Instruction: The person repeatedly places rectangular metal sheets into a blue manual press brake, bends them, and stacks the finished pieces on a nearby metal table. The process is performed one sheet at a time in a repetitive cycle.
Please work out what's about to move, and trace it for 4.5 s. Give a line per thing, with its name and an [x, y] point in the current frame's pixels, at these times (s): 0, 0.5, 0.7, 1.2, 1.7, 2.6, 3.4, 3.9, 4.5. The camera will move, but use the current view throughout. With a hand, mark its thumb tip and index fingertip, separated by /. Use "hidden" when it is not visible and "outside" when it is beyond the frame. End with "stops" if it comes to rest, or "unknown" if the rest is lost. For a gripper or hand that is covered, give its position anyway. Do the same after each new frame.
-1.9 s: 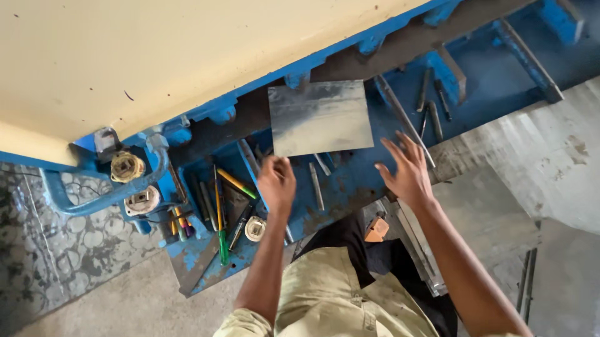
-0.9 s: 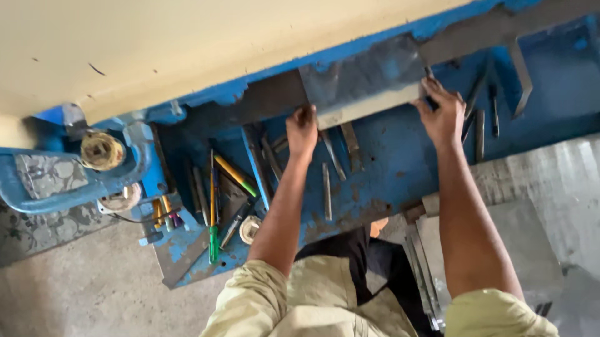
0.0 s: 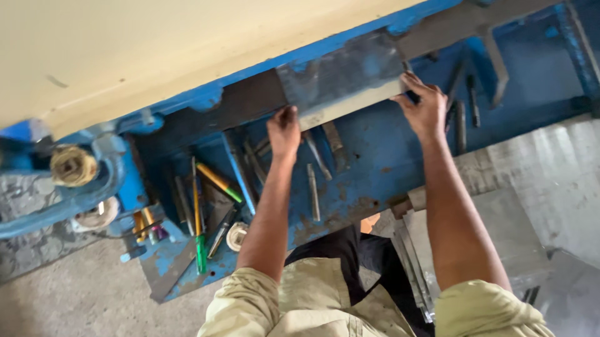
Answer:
rectangular metal sheet: [343, 81] [342, 80] [341, 81] [341, 81] [343, 81] [342, 82] [342, 84] [340, 83] [400, 213]
left hand: [294, 107]/[297, 108] [293, 108]/[297, 108] [293, 108]/[297, 109] [294, 109]/[296, 109] [294, 108]/[296, 108] [294, 108]/[298, 112] [295, 110]/[298, 111] [295, 113]/[301, 114] [350, 217]/[355, 202]
right hand: [393, 96]/[404, 73] [392, 97]/[403, 72] [391, 97]/[402, 72] [390, 97]/[402, 72] [391, 97]/[402, 73] [391, 99]/[402, 75] [392, 101]/[402, 79] [393, 106]/[405, 81] [464, 270]/[449, 253]

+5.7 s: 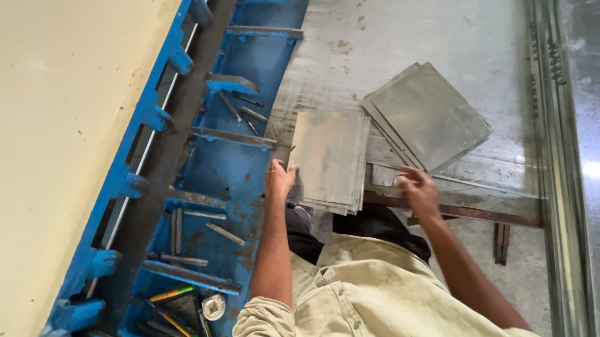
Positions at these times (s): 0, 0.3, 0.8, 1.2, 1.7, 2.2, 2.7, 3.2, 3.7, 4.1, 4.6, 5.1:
rectangular metal sheet: [328, 157] [330, 160] [325, 163] [256, 188] [217, 199] [214, 204] [166, 184] stops
left hand: [296, 165]/[280, 161] [306, 171]/[292, 167] [304, 172]/[294, 170] [250, 217]/[244, 218] [230, 224]/[236, 234] [193, 233]/[187, 232] [166, 227]/[170, 228] [157, 221]/[171, 224] [152, 223]/[172, 221] [160, 224]/[170, 220] stops
right hand: [402, 179]/[402, 167] [366, 182]/[370, 171] [363, 182]/[364, 177] [317, 208]/[315, 190] [278, 222]/[263, 199] [266, 208]/[247, 205] [209, 162]/[193, 146] [206, 154]/[191, 142] [201, 155]/[186, 140] [203, 152]/[189, 141] [203, 147]/[187, 140] [205, 147]/[189, 140]

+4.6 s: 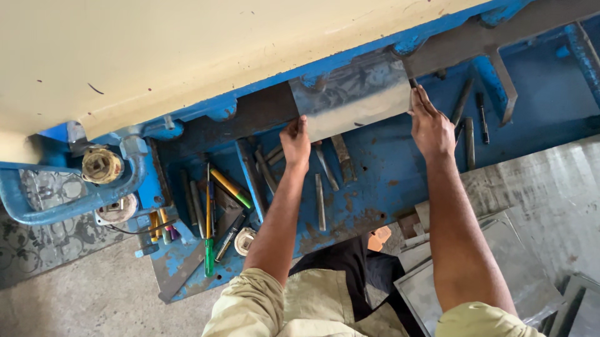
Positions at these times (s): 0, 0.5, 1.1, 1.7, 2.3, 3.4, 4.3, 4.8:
rectangular metal sheet: [352, 97] [351, 98] [350, 96] [349, 97] [350, 96] [351, 96] [355, 97] [360, 114]
left hand: [304, 116]/[312, 121] [304, 115]/[311, 124] [301, 114]/[309, 118] [302, 114]/[311, 125] [301, 117]/[309, 119] [298, 117]/[307, 123] [303, 117]/[309, 124] [333, 151]/[328, 139]
right hand: [415, 111]/[415, 88] [416, 113]/[416, 90] [409, 113]/[415, 99] [410, 107]/[415, 98] [412, 108]/[417, 98] [410, 110]/[414, 100] [415, 120]/[419, 99] [405, 162]/[417, 131]

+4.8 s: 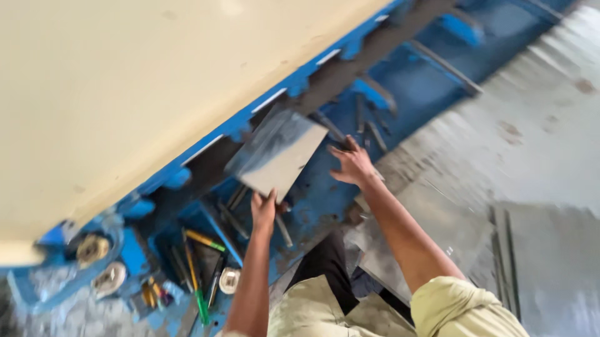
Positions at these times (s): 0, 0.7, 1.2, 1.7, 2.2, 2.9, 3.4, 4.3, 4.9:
rectangular metal sheet: [277, 154] [460, 247] [539, 273] [539, 273] [525, 239] [543, 229] stops
rectangular metal sheet: [441, 234] [441, 234] [441, 234] [409, 236] [412, 243] [418, 242] [420, 240] [255, 182] [256, 138]
left hand: [275, 190]/[269, 183] [397, 266]/[401, 258] [374, 239]/[364, 214] [377, 230]/[366, 220] [365, 234]/[364, 220] [372, 245]/[368, 227] [379, 266]/[374, 243] [226, 192]/[228, 193] [235, 169]/[239, 175]
right hand: [334, 174]/[330, 148] [450, 299]/[440, 288] [454, 262]/[442, 252] [422, 261]/[435, 251] [471, 246]/[491, 230] [465, 252]/[476, 246] [434, 250]/[449, 239] [293, 195]/[286, 159] [304, 141]/[297, 126]

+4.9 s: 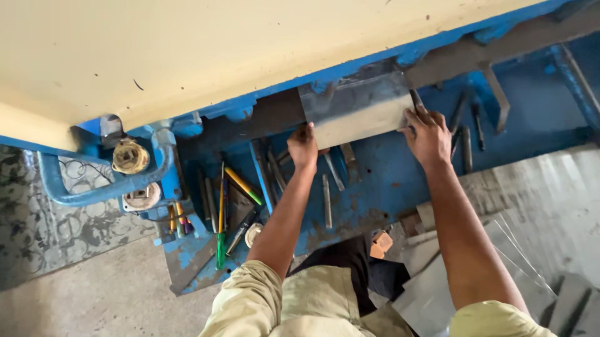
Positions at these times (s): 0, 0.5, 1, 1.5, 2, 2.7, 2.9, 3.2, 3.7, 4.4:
left hand: [311, 126]/[310, 134] [312, 122]/[316, 121] [314, 122]/[317, 122] [313, 121]/[316, 122] [312, 123]/[315, 123] [312, 123]/[315, 124] [314, 123]/[317, 123] [313, 123]/[316, 122] [312, 121]/[316, 123] [315, 133]/[318, 130]
right hand: [404, 132]/[408, 112] [401, 114]/[417, 90] [404, 112]/[420, 89] [403, 113]/[421, 90] [402, 114]/[418, 91] [400, 114]/[414, 96] [401, 114]/[414, 96] [399, 115]/[413, 98] [398, 116]/[410, 98] [392, 141]/[405, 117]

